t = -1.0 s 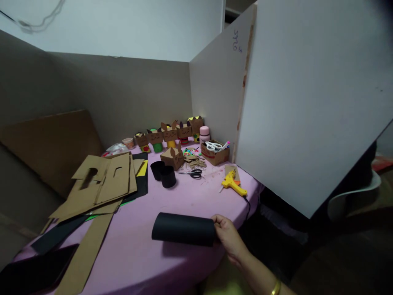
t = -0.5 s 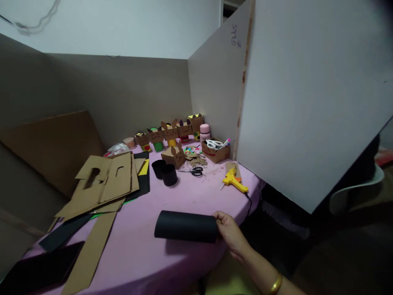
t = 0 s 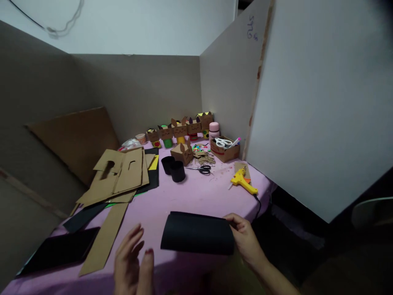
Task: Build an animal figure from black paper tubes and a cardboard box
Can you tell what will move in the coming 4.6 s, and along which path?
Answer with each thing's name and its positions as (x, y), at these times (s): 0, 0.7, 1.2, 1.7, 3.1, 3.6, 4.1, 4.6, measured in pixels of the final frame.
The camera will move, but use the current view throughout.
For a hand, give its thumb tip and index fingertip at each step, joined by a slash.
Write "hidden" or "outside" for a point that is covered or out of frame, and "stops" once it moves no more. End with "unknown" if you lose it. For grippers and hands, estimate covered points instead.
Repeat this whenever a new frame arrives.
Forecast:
black paper sheet: (198, 234) (192, 263) (189, 265) (201, 247) (204, 257) (232, 230) (228, 231) (192, 232)
left hand: (141, 244)/(138, 230) (165, 239)/(166, 231) (161, 242)/(162, 238) (174, 239)/(180, 227) (158, 232)/(172, 225) (216, 245)/(214, 231) (160, 198)/(159, 191) (173, 210)/(174, 203)
right hand: (220, 225)/(220, 227) (224, 225)/(218, 220) (222, 293)/(211, 277) (220, 232)/(213, 225) (221, 241)/(212, 238) (236, 220)/(234, 220) (233, 219)/(232, 217) (213, 237)/(206, 238)

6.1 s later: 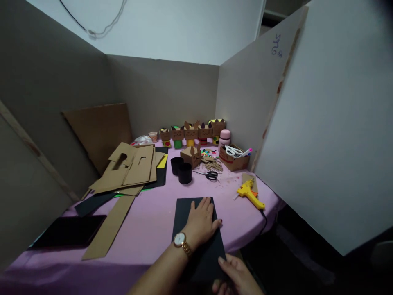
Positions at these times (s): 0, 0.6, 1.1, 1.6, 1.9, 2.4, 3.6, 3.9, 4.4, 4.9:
black paper sheet: (200, 244) (203, 252) (199, 252) (192, 251) (192, 250) (193, 248) (194, 251) (195, 246) (198, 245) (200, 244)
left hand: (221, 223)/(216, 204) (223, 228)/(214, 206) (203, 221)/(209, 203) (186, 218)/(187, 204) (164, 214)/(158, 202) (191, 224)/(182, 205) (188, 223)/(179, 207) (183, 223)/(175, 207) (199, 233)/(192, 212) (198, 233)/(195, 213)
right hand: (217, 255)/(209, 267) (230, 244)/(232, 263) (200, 214)/(202, 202) (198, 222)/(203, 205) unknown

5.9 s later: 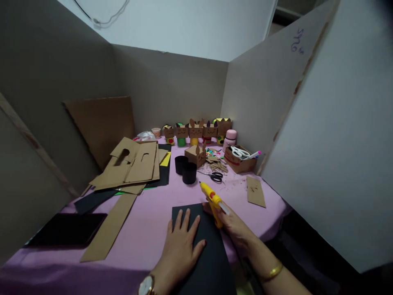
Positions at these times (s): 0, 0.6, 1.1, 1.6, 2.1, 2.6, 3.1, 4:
black paper sheet: (204, 252) (200, 241) (197, 233) (196, 232) (198, 234) (200, 233) (202, 232) (192, 226)
yellow hot glue gun: (212, 199) (208, 201) (206, 201) (208, 204) (213, 197) (217, 190) (218, 190) (223, 188)
right hand: (216, 207)/(208, 199) (212, 211)/(204, 203) (213, 214)/(204, 207) (218, 218)/(207, 212) unknown

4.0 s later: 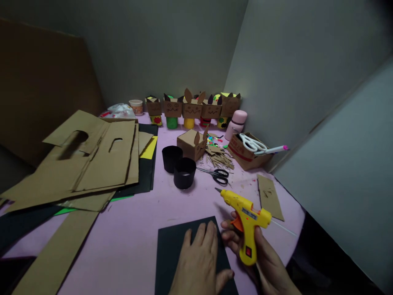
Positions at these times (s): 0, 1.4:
black paper sheet: (187, 259) (191, 279)
yellow hot glue gun: (245, 214) (230, 226)
left hand: (233, 269)/(218, 231) (181, 261)/(179, 243)
right hand: (254, 225)/(235, 218) (237, 237)/(220, 229)

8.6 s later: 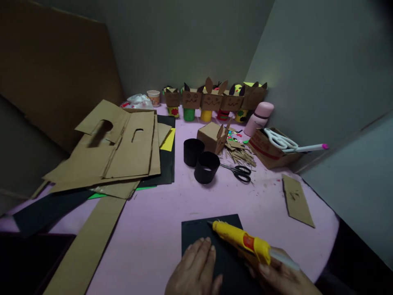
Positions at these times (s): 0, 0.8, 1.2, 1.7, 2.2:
yellow hot glue gun: (241, 240) (243, 239) (244, 238) (248, 238) (252, 237)

